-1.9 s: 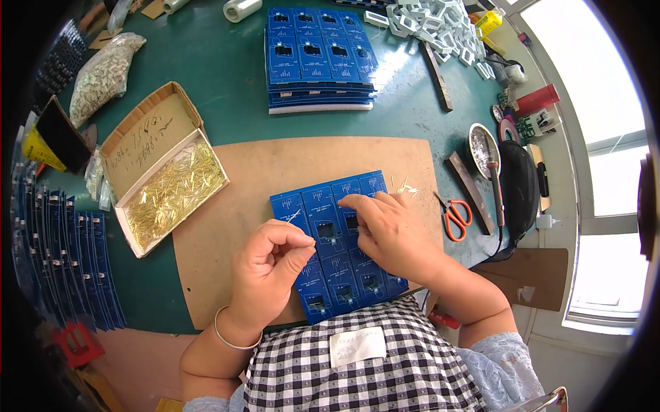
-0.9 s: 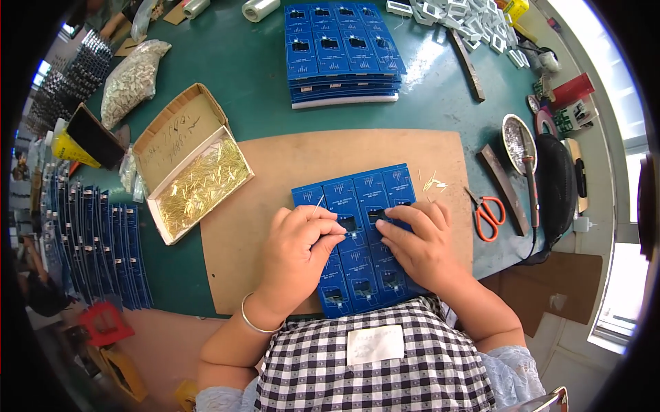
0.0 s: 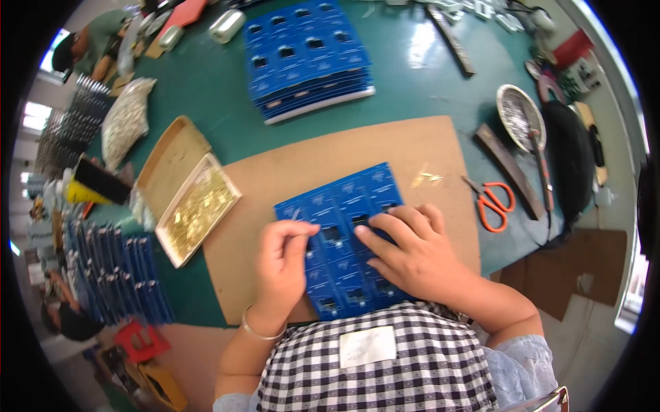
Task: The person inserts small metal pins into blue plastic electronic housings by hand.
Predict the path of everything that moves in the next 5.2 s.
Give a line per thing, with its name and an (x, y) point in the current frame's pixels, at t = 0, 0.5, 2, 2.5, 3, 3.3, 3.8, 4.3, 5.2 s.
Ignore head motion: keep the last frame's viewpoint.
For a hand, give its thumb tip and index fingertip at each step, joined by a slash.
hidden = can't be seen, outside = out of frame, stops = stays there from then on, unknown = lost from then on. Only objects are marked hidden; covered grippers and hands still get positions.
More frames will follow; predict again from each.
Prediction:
small bunch of thin brass pins: (295, 215) (299, 220) (325, 212) (328, 214) (340, 212) (332, 229) (323, 237) (311, 237) (229, 232)
left hand: (304, 234)/(307, 233) (315, 244)/(316, 235) (316, 242)/(331, 223) (320, 244)/(336, 225) (328, 246)/(347, 228) (324, 254)/(338, 241) (326, 257)/(338, 240) (320, 255)/(323, 240) (239, 245)/(238, 230)
right hand: (377, 260)/(364, 231) (433, 170)/(425, 159) (442, 164)/(441, 159) (439, 163)/(440, 159) (438, 162)/(440, 158) (427, 167)/(427, 162) (412, 170)/(408, 165) (426, 172)/(423, 161) (353, 236)/(350, 232)

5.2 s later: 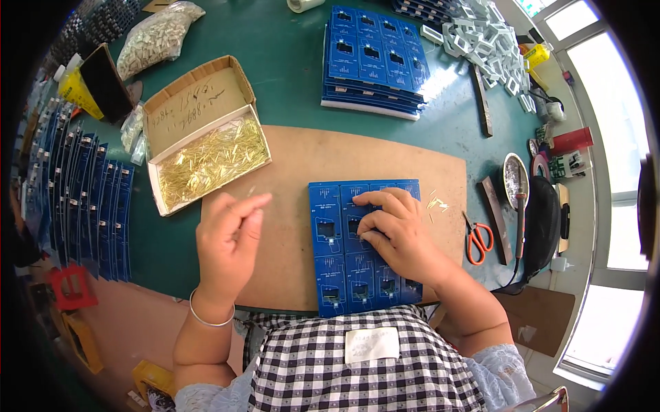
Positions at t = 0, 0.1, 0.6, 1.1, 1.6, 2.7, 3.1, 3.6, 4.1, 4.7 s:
small bunch of thin brass pins: (251, 194) hidden hidden hidden hidden hidden (295, 240) (302, 245) (301, 243) (296, 245)
thin brass pin: hidden hidden hidden hidden hidden hidden hidden (317, 260) (340, 238) (336, 238)
left hand: (255, 211)/(263, 195) (234, 207)/(240, 186) (171, 211)/(181, 194) (157, 181)/(161, 164) (175, 154)/(176, 147) (181, 162)/(181, 152) (299, 267)/(303, 257) (311, 270)/(312, 252) (309, 267)/(309, 258) (302, 268)/(300, 260)
right hand: (365, 235)/(365, 231) (365, 234)/(364, 230) (366, 230)/(365, 226) (371, 229)/(369, 224) (369, 231)/(368, 226) (378, 255)/(362, 237) (366, 257)/(350, 240) (328, 271)/(326, 260) (348, 244)/(350, 239) (347, 241)/(352, 239)

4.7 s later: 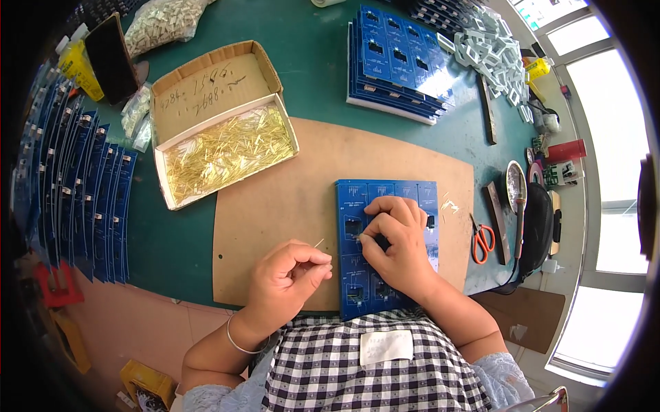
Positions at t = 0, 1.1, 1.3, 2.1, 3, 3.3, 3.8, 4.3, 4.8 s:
small bunch of thin brass pins: (319, 244) (325, 249) (325, 250) (327, 249) (330, 242) (349, 272) (373, 331) (384, 322) (376, 305)
thin brass pin: hidden hidden hidden hidden hidden hidden (379, 347) (388, 339) (403, 312)
left hand: (324, 268)/(324, 260) (330, 271)/(329, 265) (330, 272)/(331, 266) (330, 270)/(331, 267) (331, 265)/(331, 256) (348, 286)/(350, 273) (377, 345)/(383, 317) (386, 343)/(390, 315) (380, 314)/(395, 296)
right hand: (366, 240)/(372, 239) (362, 236)/(371, 238) (362, 236)/(370, 238) (365, 238)/(362, 230) (357, 263)/(360, 230) (378, 284)/(372, 275) (381, 348)/(379, 347) (391, 338)/(393, 337) (439, 288)/(443, 286)

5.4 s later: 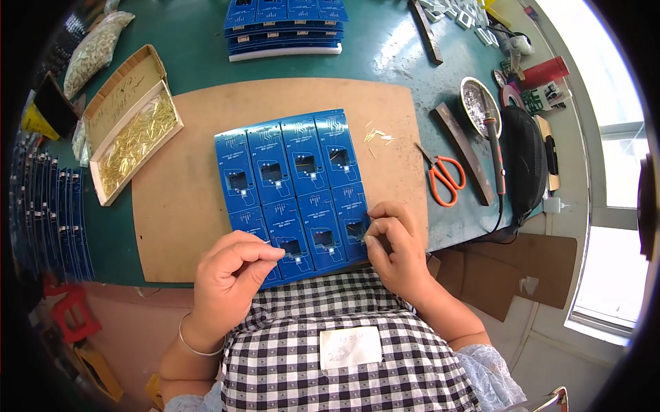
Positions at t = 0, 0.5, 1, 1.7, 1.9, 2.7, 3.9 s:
small bunch of thin brass pins: (268, 244) (268, 243) (268, 244) (290, 242) (301, 237) (303, 211) hidden
left hand: (272, 259)/(278, 253) (274, 260)/(277, 256) (276, 261)/(278, 257) (298, 265)/(295, 259) (309, 258)/(307, 252) (316, 244)/(314, 240) (312, 272)/(290, 270)
right hand: (367, 239)/(371, 233) (363, 244)/(366, 237) (363, 243)/(367, 240) (364, 261)/(359, 235) (366, 257)/(368, 230) (356, 253)/(355, 232) (317, 232)/(323, 237)

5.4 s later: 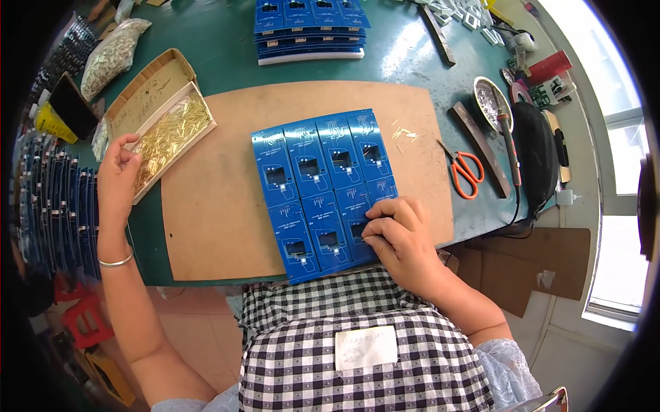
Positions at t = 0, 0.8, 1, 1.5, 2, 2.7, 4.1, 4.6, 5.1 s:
small bunch of thin brass pins: hidden hidden hidden (300, 212) (306, 219) (314, 229) (330, 236) (324, 234) (302, 231)
thin brass pin: hidden hidden hidden hidden (352, 273) (364, 235) hidden hidden hidden
thin brass pin: hidden hidden hidden hidden hidden hidden (335, 270) (342, 258) (340, 244)
left hand: (138, 155)/(140, 142) (176, 173)/(183, 158) (289, 251)/(302, 237) (308, 257)/(319, 225) (341, 277)/(359, 237) (319, 268)/(319, 261) (335, 279)/(335, 249) (326, 270)/(325, 247) (309, 262)/(303, 244)
right hand: (370, 241)/(367, 233) (372, 259)/(367, 230) (373, 266)/(365, 235) (370, 264)/(362, 238) (357, 282)/(356, 272) (370, 238)/(370, 232) (340, 271)/(342, 267) (350, 260)/(351, 256) (351, 245)/(348, 242)

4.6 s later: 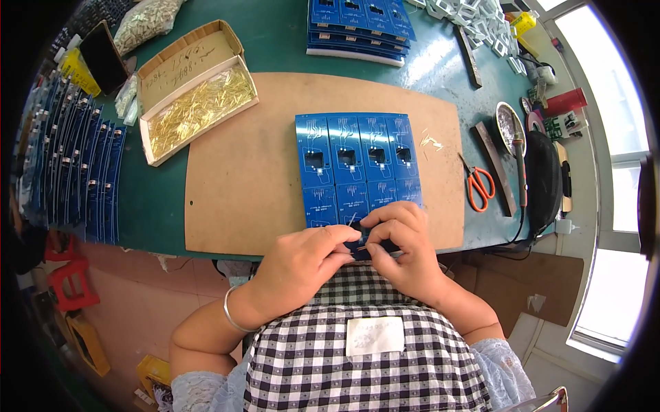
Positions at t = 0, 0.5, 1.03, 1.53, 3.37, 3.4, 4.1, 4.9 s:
small bunch of thin brass pins: (351, 221) (331, 216) (332, 220) hidden hidden hidden (328, 218) (296, 216)
left hand: (346, 257)/(351, 233) (331, 247)/(331, 228) (332, 248)/(331, 234) unknown
right hand: (369, 251)/(372, 246) (370, 237)/(369, 233) (370, 237)/(370, 232) (372, 239)/(372, 233) (366, 251)/(364, 236) (366, 253)/(364, 236) (357, 252)/(355, 236) (358, 240)/(342, 238)

